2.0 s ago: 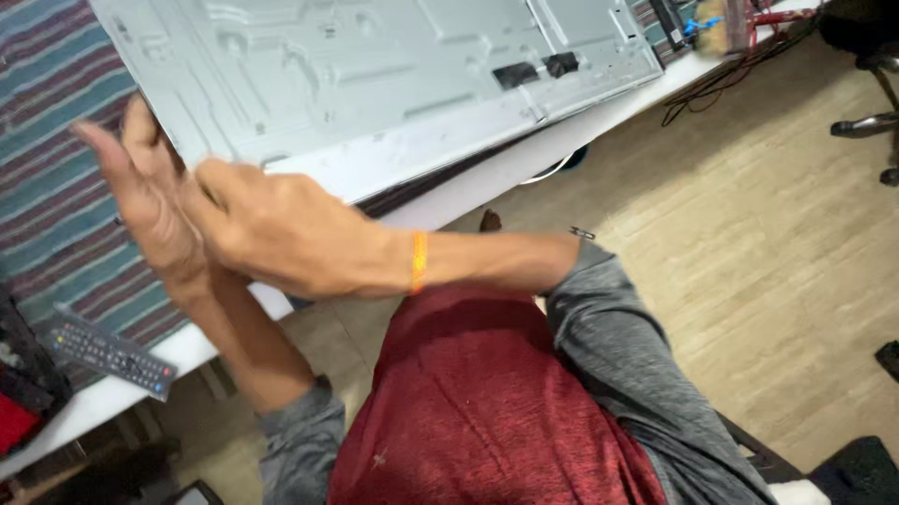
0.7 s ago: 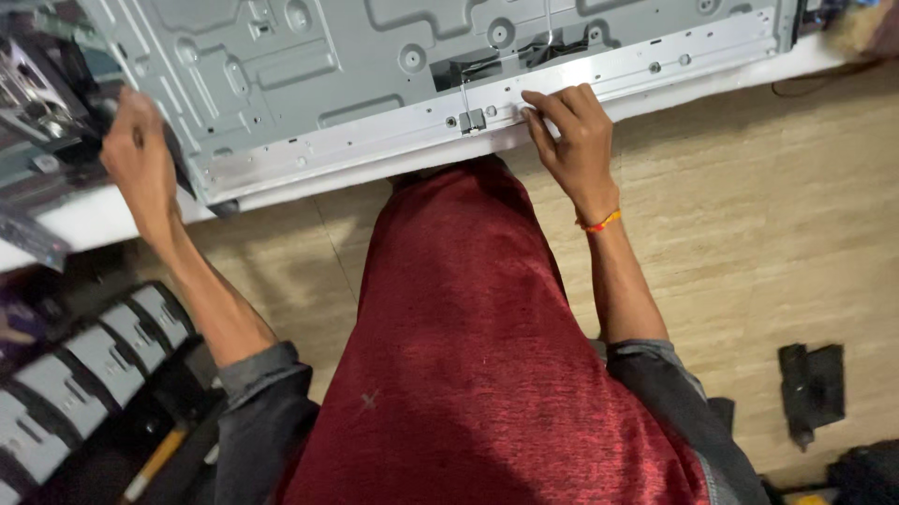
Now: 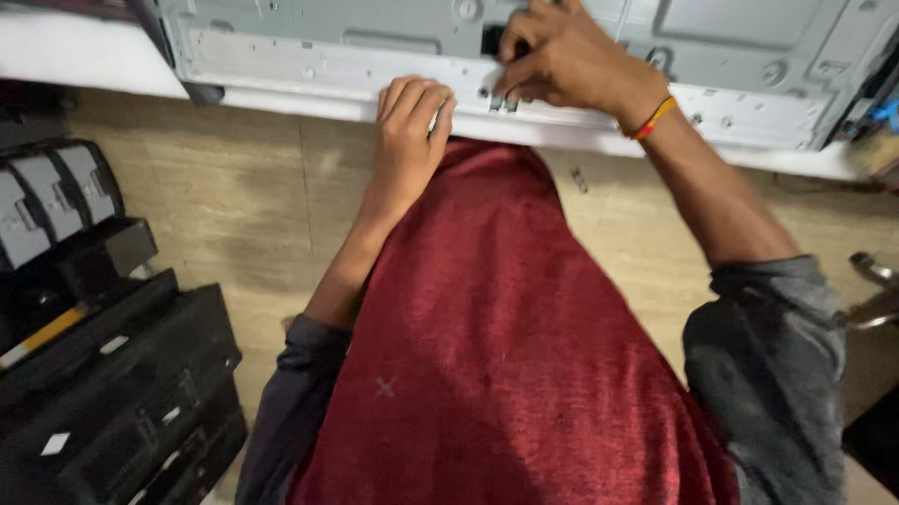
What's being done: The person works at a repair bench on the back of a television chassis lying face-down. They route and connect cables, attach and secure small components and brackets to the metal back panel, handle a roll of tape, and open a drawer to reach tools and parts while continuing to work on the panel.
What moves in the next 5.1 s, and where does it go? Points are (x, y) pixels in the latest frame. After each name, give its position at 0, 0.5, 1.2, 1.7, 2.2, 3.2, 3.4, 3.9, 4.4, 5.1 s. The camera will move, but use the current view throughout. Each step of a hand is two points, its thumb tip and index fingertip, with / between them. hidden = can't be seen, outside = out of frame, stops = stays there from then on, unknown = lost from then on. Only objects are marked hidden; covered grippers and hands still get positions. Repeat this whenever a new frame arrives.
thin white cable with connectors: (503, 77) (506, 86) (506, 89) (507, 91) (522, 55) (540, 45) (556, 52) (581, 55) (588, 59) (591, 66)
left hand: (451, 102)/(448, 94) (471, 111)/(470, 101) (472, 108)/(467, 96) (476, 111)/(468, 97) (476, 107)/(469, 95) (528, 58)/(516, 50) (523, 73)/(525, 58) (554, 65)/(563, 54) (576, 62)/(577, 54) (587, 75)/(592, 62)
right hand: (511, 106)/(496, 98) (509, 106)/(515, 100) (524, 98)/(515, 99) (534, 104)/(514, 99) (533, 67)/(529, 60) (559, 51)/(562, 30) (606, 82)/(607, 65) (591, 79)/(599, 65) (586, 81)/(608, 65) (603, 78)/(614, 72)

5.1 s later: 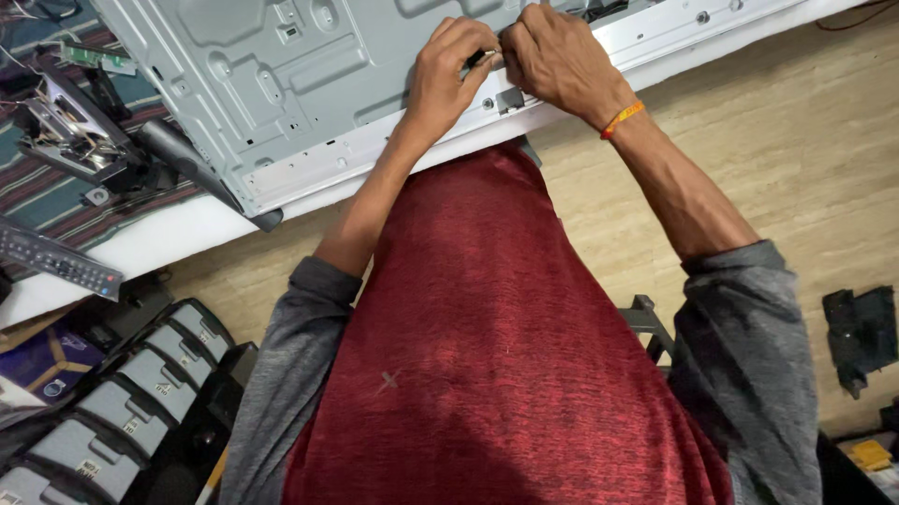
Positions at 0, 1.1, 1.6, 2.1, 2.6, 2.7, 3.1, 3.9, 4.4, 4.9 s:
thin white cable with connectors: (494, 52) (506, 42) (503, 46) (515, 27) (499, 59) (505, 63) (497, 60) (543, 19) outside (529, 23)
left hand: (496, 61)/(491, 49) (493, 59)/(490, 44) (491, 53)/(492, 41) (501, 43)/(493, 31) (501, 35)/(493, 14) (524, 43)/(515, 10) (508, 14)/(501, 13) outside (555, 41)/(549, 13) (523, 31)/(514, 10)
right hand: (516, 52)/(520, 43) (524, 53)/(533, 36) (511, 51)/(519, 36) (532, 23)/outside (499, 79)/(504, 67) (495, 90)/(500, 77) (501, 79)/(505, 64) (577, 69)/(579, 56) outside (602, 0)/outside

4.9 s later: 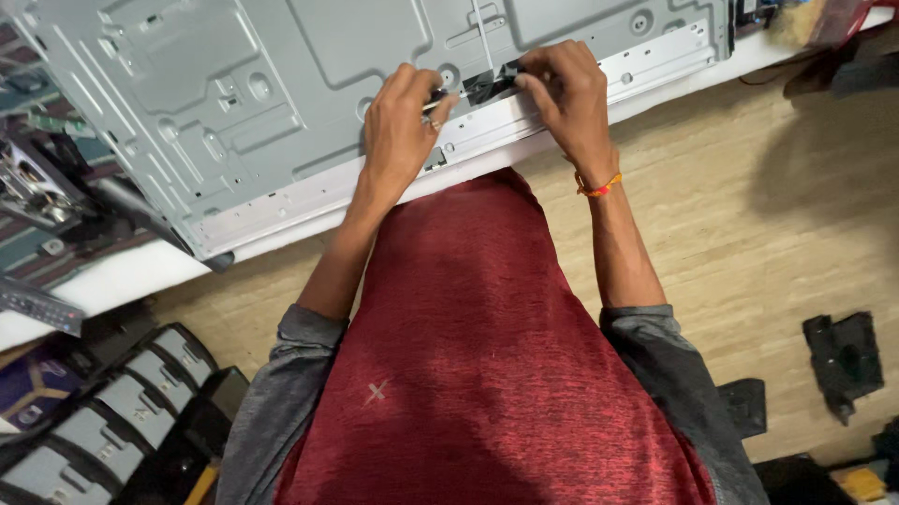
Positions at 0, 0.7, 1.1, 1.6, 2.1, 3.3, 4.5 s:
thin white cable with connectors: (457, 94) (470, 102) (481, 103) (463, 109) (473, 110) (485, 102) outside
left hand: (452, 100)/(441, 82) (466, 94)/(459, 88) (470, 112)/(475, 94) (472, 108)/(457, 106) (479, 113)/(477, 103) (479, 115)/(471, 114) outside
right hand: (520, 75)/(528, 62) (492, 89)/(492, 80) (506, 73)/(497, 61) (480, 110)/(478, 95) (479, 109)/(489, 104) (520, 68)/(520, 66) outside

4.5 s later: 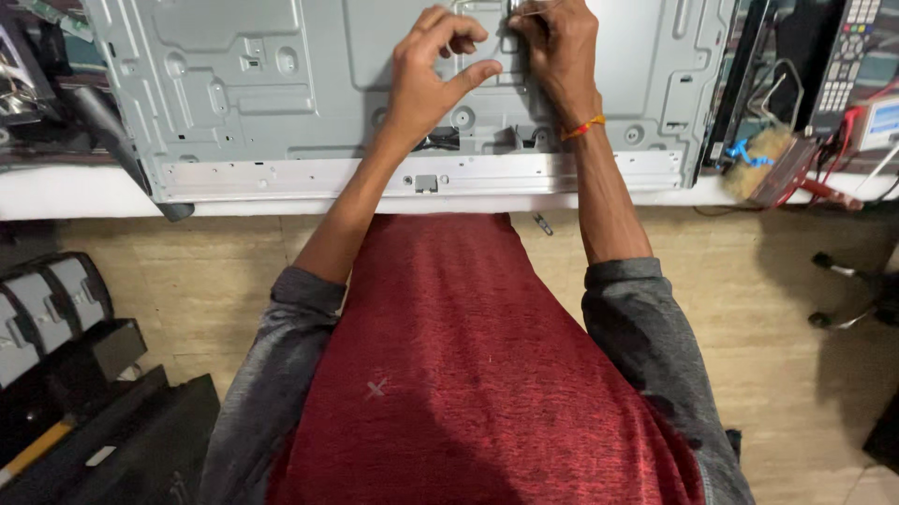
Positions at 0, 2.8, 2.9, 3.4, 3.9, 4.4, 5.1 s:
thin white cable with connectors: (511, 21) outside (469, 7) (319, 175) (298, 176) (375, 123) (364, 115)
left hand: (490, 57)/(475, 39) outside outside (280, 223)/(267, 189) (262, 146)/(303, 132) (369, 156)/(365, 149) (355, 137)/(369, 137)
right hand: (519, 19)/(521, 14) outside (463, 9)/outside (367, 196)/(358, 192) (352, 200)/(353, 181) (364, 146)/(350, 100) (353, 82)/(350, 79)

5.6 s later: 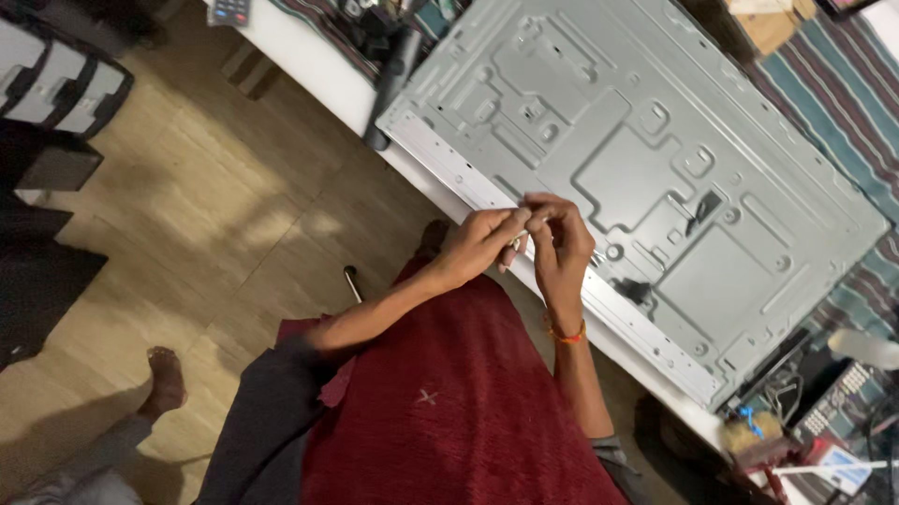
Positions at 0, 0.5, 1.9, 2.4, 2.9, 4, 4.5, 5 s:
thin white cable with connectors: (518, 238) (526, 262) (407, 168) hidden hidden hidden hidden hidden
left hand: (520, 216)/(521, 245) (523, 219)/(524, 247) (394, 161)/(397, 146) unknown
right hand: (533, 215)/(537, 215) (539, 248)/(538, 248) (425, 175)/(426, 155) (427, 127)/(427, 117) (433, 136)/(435, 128) (367, 471)/(329, 462) (594, 452)/(584, 445) (767, 417)/(780, 411)

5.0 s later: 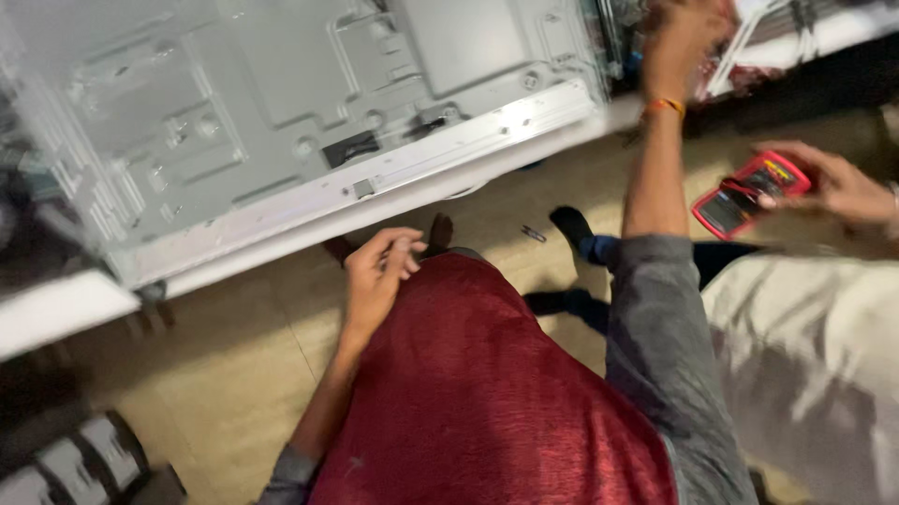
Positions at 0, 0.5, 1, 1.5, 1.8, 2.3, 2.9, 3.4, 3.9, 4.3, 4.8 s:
thin white cable with connectors: hidden (475, 195) (412, 231) (391, 207) (387, 215) (330, 150) (368, 148) (358, 172) stops
left hand: (406, 240)/(417, 233) (411, 235)/(406, 219) (403, 234)/(408, 230) (373, 206)/(392, 197) (375, 214)/(389, 204) (325, 153)/(337, 151) (382, 179)/(386, 177) (380, 226)/(380, 227) (355, 194)/(340, 177) (365, 207)/(354, 195) (353, 210)/(338, 207)
right hand: (660, 8)/outside (499, 195)/(498, 186) (427, 218)/(427, 222) (404, 199)/(402, 195) (398, 213)/(394, 204) (423, 164)/(417, 145) (383, 161)/(382, 155) (383, 173)/(386, 171) stops

